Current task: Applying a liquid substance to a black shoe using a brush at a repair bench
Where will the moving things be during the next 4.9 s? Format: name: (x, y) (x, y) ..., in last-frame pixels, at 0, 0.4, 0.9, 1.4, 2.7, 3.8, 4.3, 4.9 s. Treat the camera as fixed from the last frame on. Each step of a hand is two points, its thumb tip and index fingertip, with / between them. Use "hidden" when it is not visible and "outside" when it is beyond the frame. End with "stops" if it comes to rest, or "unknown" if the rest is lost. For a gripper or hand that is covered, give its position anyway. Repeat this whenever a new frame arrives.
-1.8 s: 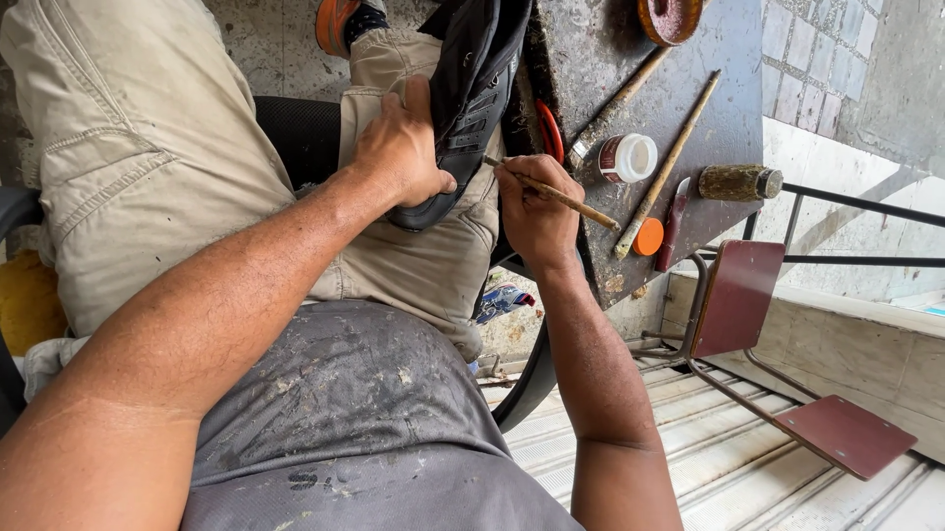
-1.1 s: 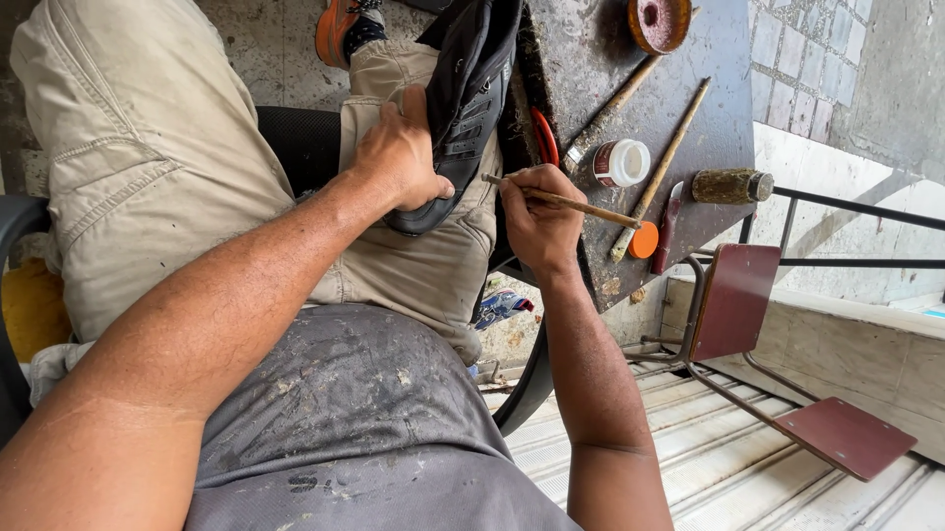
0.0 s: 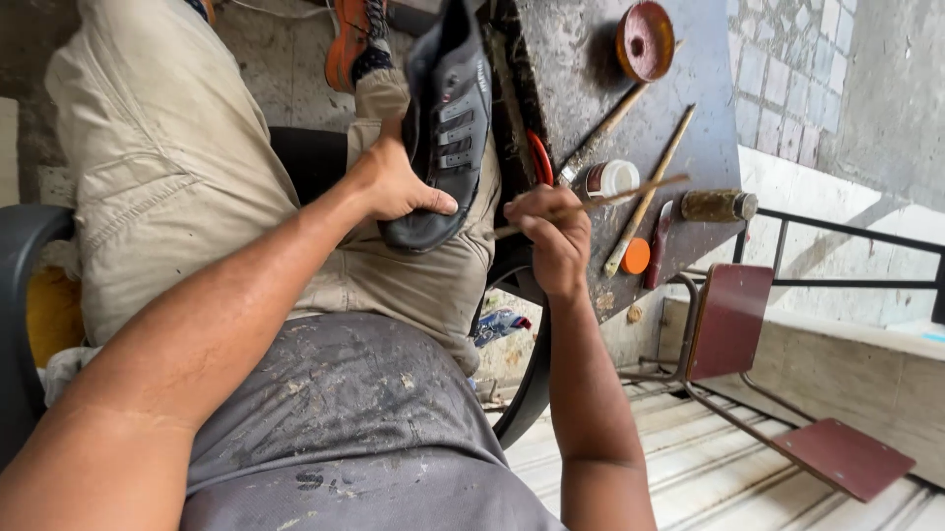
black laceless hiking shoe: (444, 136) (442, 142) (469, 197) (454, 166) (435, 160) (437, 167) (433, 185) (428, 178)
thin wooden-handled brush: (588, 205) (567, 294) (573, 378) (561, 325) (541, 247) (546, 216) (646, 323) (550, 387)
left hand: (456, 204)/(414, 131) (475, 214)/(445, 157) (491, 248)/(488, 220) (505, 221)/(477, 174) (478, 274)/(440, 205) (492, 273)/(464, 197) (478, 233)/(451, 188) (460, 224)/(413, 171)
right hand: (525, 220)/(523, 216) (518, 277)/(528, 286) (485, 313)/(541, 290) (520, 301)/(560, 295) (488, 264)/(472, 245) (507, 223)/(486, 257) (593, 306)/(546, 319) (518, 406)/(508, 408)

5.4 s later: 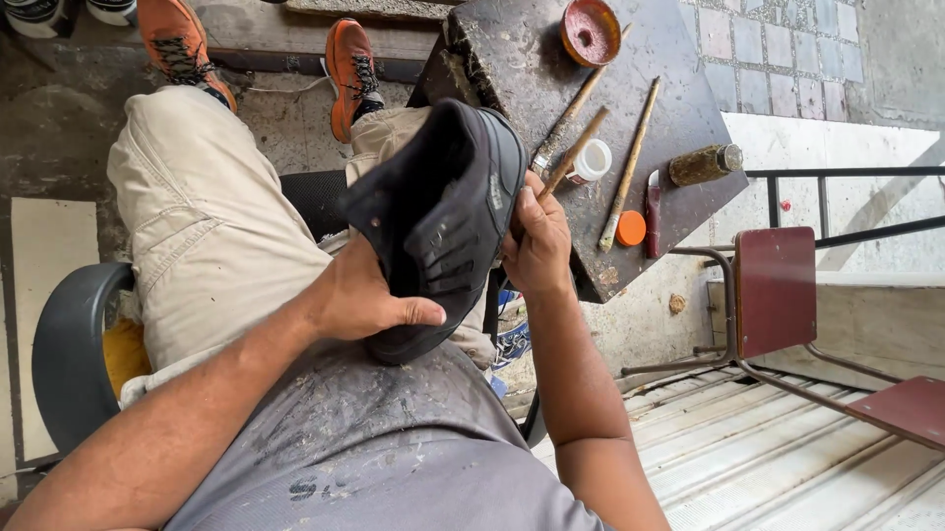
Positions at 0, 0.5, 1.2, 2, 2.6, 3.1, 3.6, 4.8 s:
black laceless hiking shoe: (439, 221) (420, 224) (422, 225) (417, 250) (374, 305) (401, 320) (402, 327) (376, 322)
thin wooden-handled brush: (565, 162) (528, 193) (546, 187) (518, 176) (466, 262) (460, 246) (462, 286) (484, 171)
left hand: (443, 306)/(416, 222) (446, 246)/(435, 196) (457, 249)/(443, 209) (419, 176)/(440, 166) (329, 252)/(330, 141) (421, 246)/(418, 175) (414, 243)/(406, 186) (454, 210)/(429, 166)
right hand: (526, 200)/(503, 175) (478, 241)/(465, 191) (470, 253)/(468, 196) (505, 252)/(463, 198) (451, 339)/(421, 278) (416, 272)/(423, 189) (437, 254)/(438, 199) (522, 187)/(468, 177)

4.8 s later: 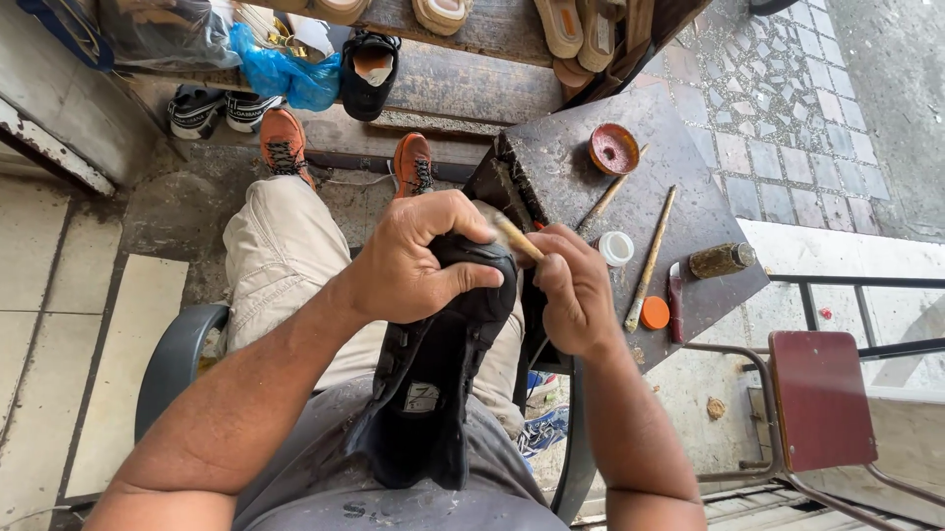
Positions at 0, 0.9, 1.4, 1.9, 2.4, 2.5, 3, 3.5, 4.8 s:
black laceless hiking shoe: (436, 354) (440, 353) (437, 351) (432, 352) (425, 354) (424, 355) (411, 347) (409, 340) (446, 334)
thin wooden-handled brush: (526, 246) (508, 241) (505, 245) (493, 249) (481, 263) (480, 264) (472, 268) (475, 271) (534, 247)
left hand: (502, 271)/(487, 239) (506, 273)/(494, 220) (495, 269)/(483, 227) (485, 272)/(475, 228) (465, 285)/(458, 238) (460, 281)/(456, 237) (445, 266)/(439, 225) (437, 253)/(431, 215) (490, 292)/(467, 207)
right hand: (555, 258)/(513, 251) (538, 251)/(545, 248) (533, 257)/(535, 249) (524, 265)/(522, 254) (504, 266)/(478, 267) (504, 269)/(478, 266) (498, 273)/(473, 277) (489, 279)/(472, 304) (488, 281)/(487, 227)

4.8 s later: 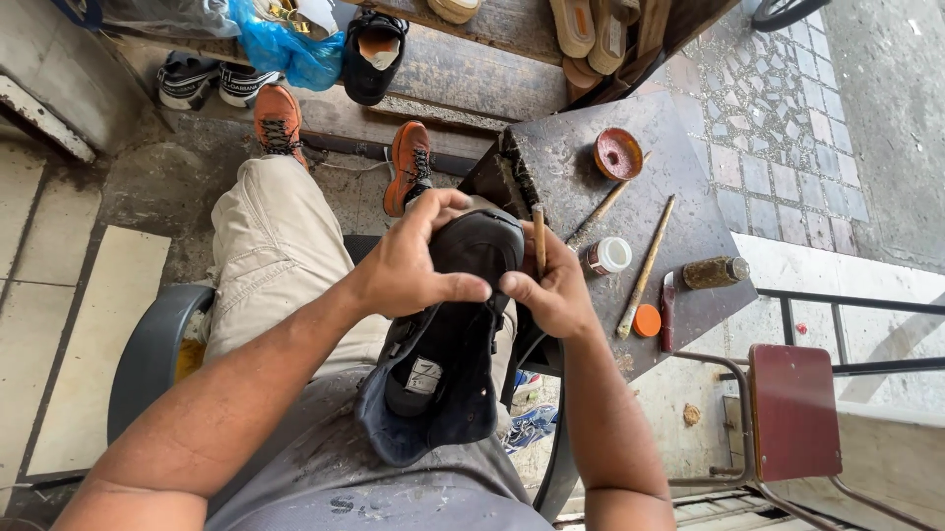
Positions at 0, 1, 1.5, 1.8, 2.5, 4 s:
black laceless hiking shoe: (443, 332) (426, 295) (23, 275) (5, 435) (157, 469) hidden
thin wooden-handled brush: (539, 248) (543, 240) (542, 266) (506, 280) (510, 275) (540, 293)
left hand: (492, 291)/(472, 202) (361, 359)/(385, 271) (43, 339)/outside (24, 431)/outside (165, 500)/(177, 464) (391, 133)/(379, 108)
right hand: (490, 279)/(491, 223) (502, 261)/(493, 234) (532, 237)/(535, 245) (523, 247)/(497, 264) (512, 234)/(497, 261) (467, 276)/(470, 267)

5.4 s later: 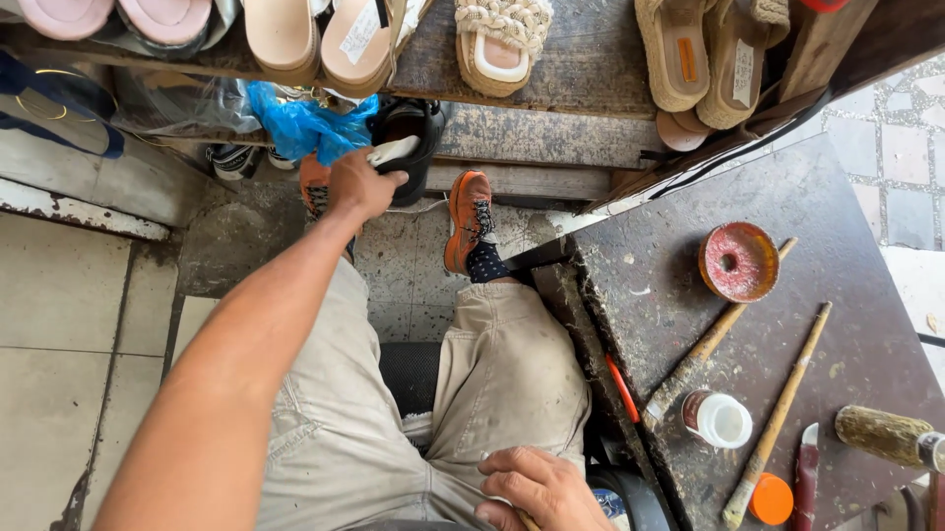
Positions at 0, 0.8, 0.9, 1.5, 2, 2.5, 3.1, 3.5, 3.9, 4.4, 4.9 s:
thin wooden-handled brush: (524, 518) (666, 489) (681, 460) (614, 423) (615, 429) (597, 418) (593, 429) (608, 482) (611, 491) (572, 441) (567, 415)
black laced Nike sneaker: (406, 145) (447, 385) (446, 414) (441, 449) (443, 450) (444, 440) (433, 456) (435, 496) (412, 492) (404, 484) (399, 473)
left hand: (407, 175)/(375, 153) (357, 510)/(335, 490) outside/(340, 523) outside outside (352, 518)/(340, 525) outside outside/(469, 475) (458, 530)/(476, 435) (456, 485)/(452, 400) (446, 455)/(438, 381)
right hand: (477, 513)/(486, 491) (595, 491)/(598, 416) (606, 473)/(604, 406) (555, 433)/(542, 405) (549, 442)/(538, 413) (549, 436)/(539, 410) (543, 445)/(532, 422) (536, 506)/(511, 463) (537, 519)/(518, 462) (506, 473)/(503, 424) (513, 438)/(514, 412)

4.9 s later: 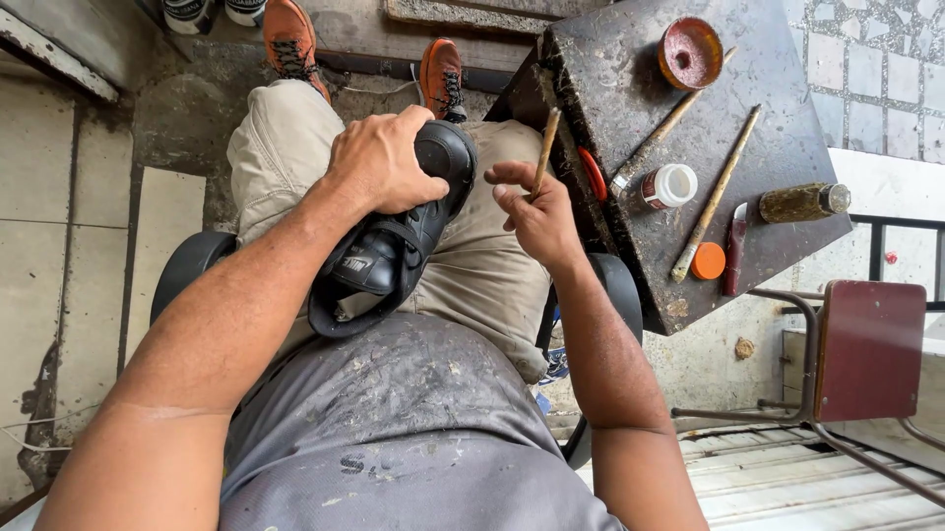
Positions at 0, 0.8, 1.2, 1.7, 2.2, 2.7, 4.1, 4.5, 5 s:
thin wooden-handled brush: (542, 162) (541, 172) (659, 192) (783, 278) (761, 202) (780, 203) (745, 368) (712, 374) (700, 361)
black laced Nike sneaker: (393, 233) (404, 231) (409, 228) (435, 245) (444, 237) (458, 250) (523, 317) (520, 321) (523, 325)
left hand: (439, 182)/(429, 124) (481, 175)/(458, 129) (466, 165)/(453, 132) (494, 193)/(484, 170) (517, 185)/(506, 158) (523, 210)/(510, 186) (624, 264)/(620, 248) (622, 261)/(617, 253) (628, 247)/(609, 251)
right hand: (496, 189)/(495, 169) (485, 198)/(497, 169) (615, 165)/(578, 164) (731, 243)/(726, 234) (709, 191)/(718, 180) (733, 186)/(743, 186) (681, 317)/(698, 324) (664, 317)/(673, 325) (665, 300)/(659, 307)

